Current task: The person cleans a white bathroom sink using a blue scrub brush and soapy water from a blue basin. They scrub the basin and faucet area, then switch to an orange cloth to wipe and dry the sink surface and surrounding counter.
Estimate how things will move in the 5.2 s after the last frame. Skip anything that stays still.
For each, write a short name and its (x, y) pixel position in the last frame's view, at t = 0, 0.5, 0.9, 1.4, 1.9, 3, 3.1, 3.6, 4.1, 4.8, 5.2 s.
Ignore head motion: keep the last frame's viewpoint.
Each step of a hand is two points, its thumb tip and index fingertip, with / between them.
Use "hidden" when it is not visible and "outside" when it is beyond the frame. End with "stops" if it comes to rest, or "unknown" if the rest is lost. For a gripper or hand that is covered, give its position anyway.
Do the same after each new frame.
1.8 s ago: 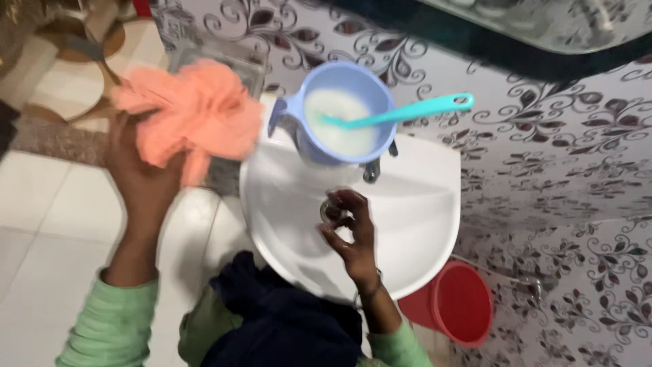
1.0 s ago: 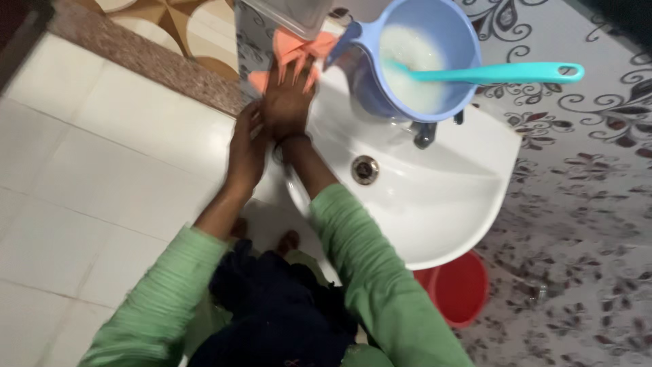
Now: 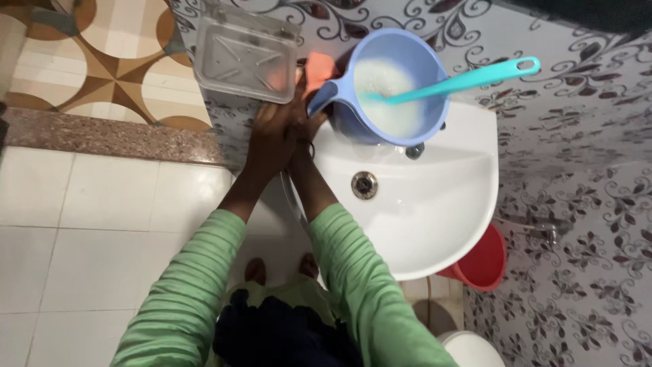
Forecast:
orange cloth: (309, 77) (279, 77) (316, 203) (299, 163) (356, 250) (330, 212) (347, 233) (481, 215) (479, 239) (491, 134) (442, 108)
left hand: (295, 124)/(296, 94) (289, 135)/(284, 115) (325, 265)/(303, 222) (291, 195)/(292, 172) (365, 287)/(367, 267) (328, 237)/(348, 219) (343, 254)/(360, 239) (489, 246)/(496, 217) (471, 269)/(486, 241) (498, 170)/(510, 147) (458, 176)/(480, 146)
right hand: (270, 110)/(282, 87) (260, 114)/(267, 98) (298, 241)/(296, 219) (274, 187)/(287, 170) (350, 283)/(351, 260) (312, 247)/(309, 218) (330, 261)/(329, 237) (484, 225)/(474, 209) (473, 254)/(476, 239) (484, 148)/(508, 133) (430, 108)/(452, 102)

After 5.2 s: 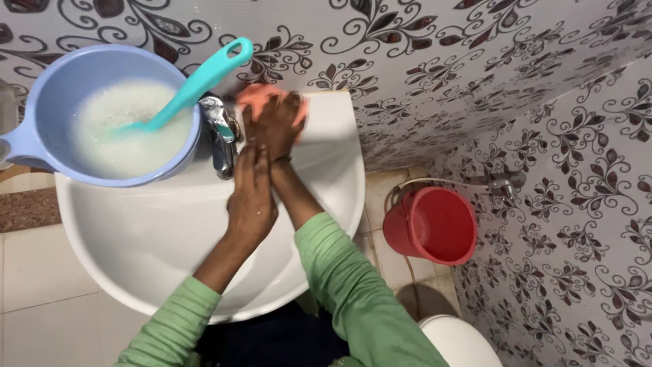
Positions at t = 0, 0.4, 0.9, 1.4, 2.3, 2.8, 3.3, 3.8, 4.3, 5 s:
orange cloth: (267, 105) (314, 111) (256, 118) (333, 131) (326, 120) (257, 148) (162, 138) (124, 123) (180, 132) (191, 116)
blue plastic basin with teal brush: (114, 116) (114, 116) (114, 116) (114, 116) (114, 116) (117, 127) outside outside outside outside
left hand: (264, 187)/(265, 149) (288, 218)/(287, 183) (255, 217)/(249, 184) (244, 227)/(238, 197) (32, 177)/outside (55, 144)/(49, 140) outside outside outside outside
right hand: (253, 109)/(276, 96) (312, 128)/(317, 99) (238, 144)/(227, 120) (334, 144)/(338, 119) (308, 132)/(317, 113) (232, 177)/(241, 153) (128, 168)/(129, 140) (93, 152)/(94, 131) (138, 144)/(135, 127) (166, 136)/(163, 111)

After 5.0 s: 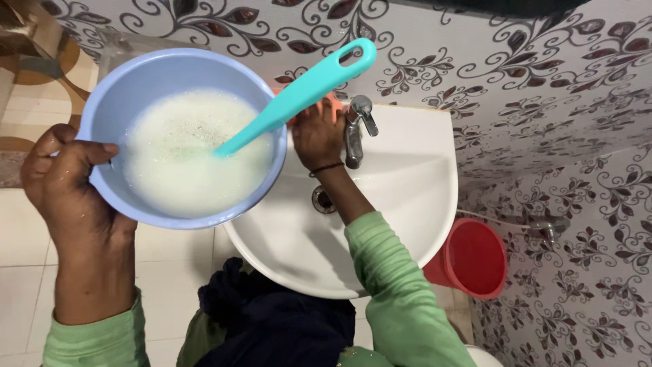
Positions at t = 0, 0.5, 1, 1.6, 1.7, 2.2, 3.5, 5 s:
orange cloth: (320, 108) (298, 162) (373, 127) (353, 102) (374, 121) (300, 168) (337, 159) (392, 210)
blue plastic basin with teal brush: (183, 139) (195, 129) (247, 104) (243, 101) (245, 98) (247, 95) (272, 100) (272, 105)
left hand: (104, 159)/(82, 158) (121, 146)/(98, 151) (185, 123)/(166, 128) (191, 121)/(175, 137) (193, 119)/(178, 136) (196, 116)/(181, 130) (221, 98)/(205, 106) (219, 104)/(206, 114)
right hand: (292, 122)/(296, 99) (275, 188)/(265, 176) (380, 129)/(373, 112) (345, 131)/(343, 122) (348, 138)/(350, 127) (299, 192)/(288, 183) (327, 174)/(338, 151) (393, 210)/(384, 173)

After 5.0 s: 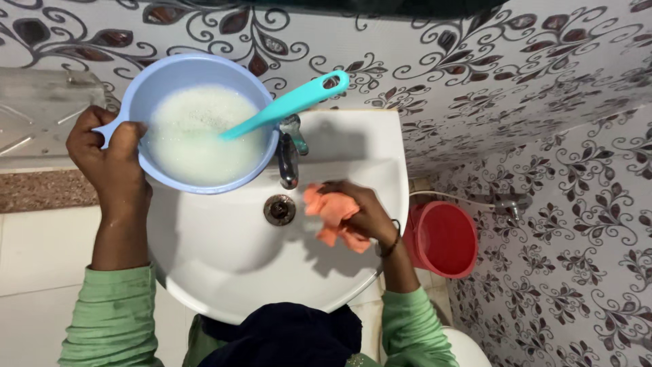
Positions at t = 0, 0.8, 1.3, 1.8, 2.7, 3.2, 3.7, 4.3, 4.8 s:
orange cloth: (335, 215) (380, 130) (357, 145) (338, 163) (174, 209) (280, 208) (304, 206) (356, 196) (298, 272)
blue plastic basin with teal brush: (200, 123) (194, 121) (202, 130) (201, 120) (194, 164) stops
left hand: (135, 131)/(122, 142) (129, 129)/(113, 142) (136, 130)/(123, 140) (139, 127)/(114, 122) (124, 227)/(99, 217) (145, 223)/(109, 205) (144, 227)/(107, 205) (139, 223)/(107, 202) (138, 226)/(107, 202)
right hand: (337, 216)/(325, 179) (356, 145)/(371, 119) (337, 173)/(349, 136) (333, 175)/(347, 158) (168, 225)/(170, 197) (293, 216)/(277, 204) (272, 225)/(287, 196) (337, 233)/(338, 213) (310, 299)/(296, 279)

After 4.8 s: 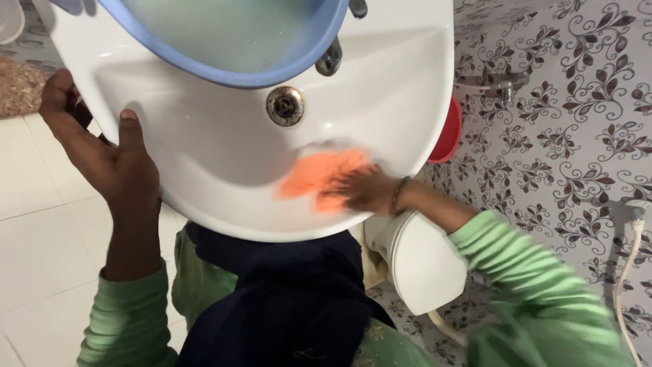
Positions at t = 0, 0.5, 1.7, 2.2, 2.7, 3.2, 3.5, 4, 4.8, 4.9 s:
orange cloth: (324, 177) (239, 107) (174, 105) (411, 53) (250, 176) (398, 80) (273, 154) (383, 132) (161, 116) (165, 165)
left hand: (130, 126)/(77, 87) (131, 118)/(72, 87) (93, 112)/(59, 85) (124, 114)/(74, 86) (131, 118)/(83, 90) (130, 121)/(73, 98) (126, 121)/(74, 96) (117, 126)/(74, 107) (102, 138)/(50, 99) (101, 135)/(52, 99)
right hand: (342, 203)/(321, 186) (211, 136)/(219, 95) (190, 148)/(159, 108) (407, 84)/(398, 55) (240, 217)/(232, 183) (391, 127)/(385, 99) (265, 198)/(266, 159) (386, 162)/(377, 124) (147, 211)/(128, 168) (191, 240)/(160, 206)

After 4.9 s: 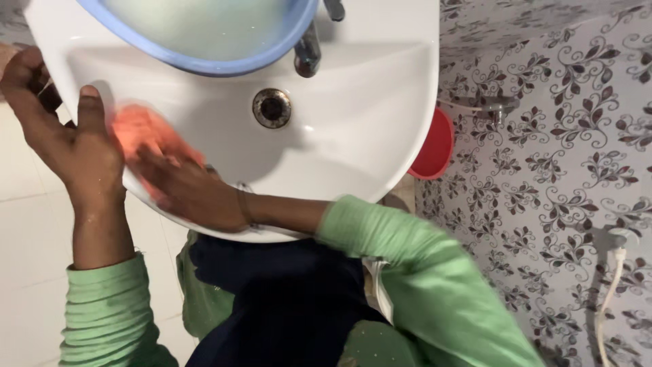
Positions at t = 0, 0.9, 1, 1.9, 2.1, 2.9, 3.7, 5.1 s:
orange cloth: (153, 145) (255, 65) (332, 62) (152, 81) (260, 93) (277, 117) (389, 119) (260, 207)
left hand: (89, 106)/(43, 64) (98, 91)/(48, 54) (98, 88)/(47, 50) (100, 85)/(51, 51) (97, 87)/(50, 54) (100, 102)/(48, 69) (101, 88)/(56, 62) (102, 87)/(51, 53)
right hand: (171, 223)/(144, 186) (274, 70)/(260, 52) (338, 82)/(320, 72) (187, 109)/(138, 87) (263, 116)/(231, 98) (227, 150)/(239, 109) (352, 147)/(356, 133) (250, 233)/(246, 212)

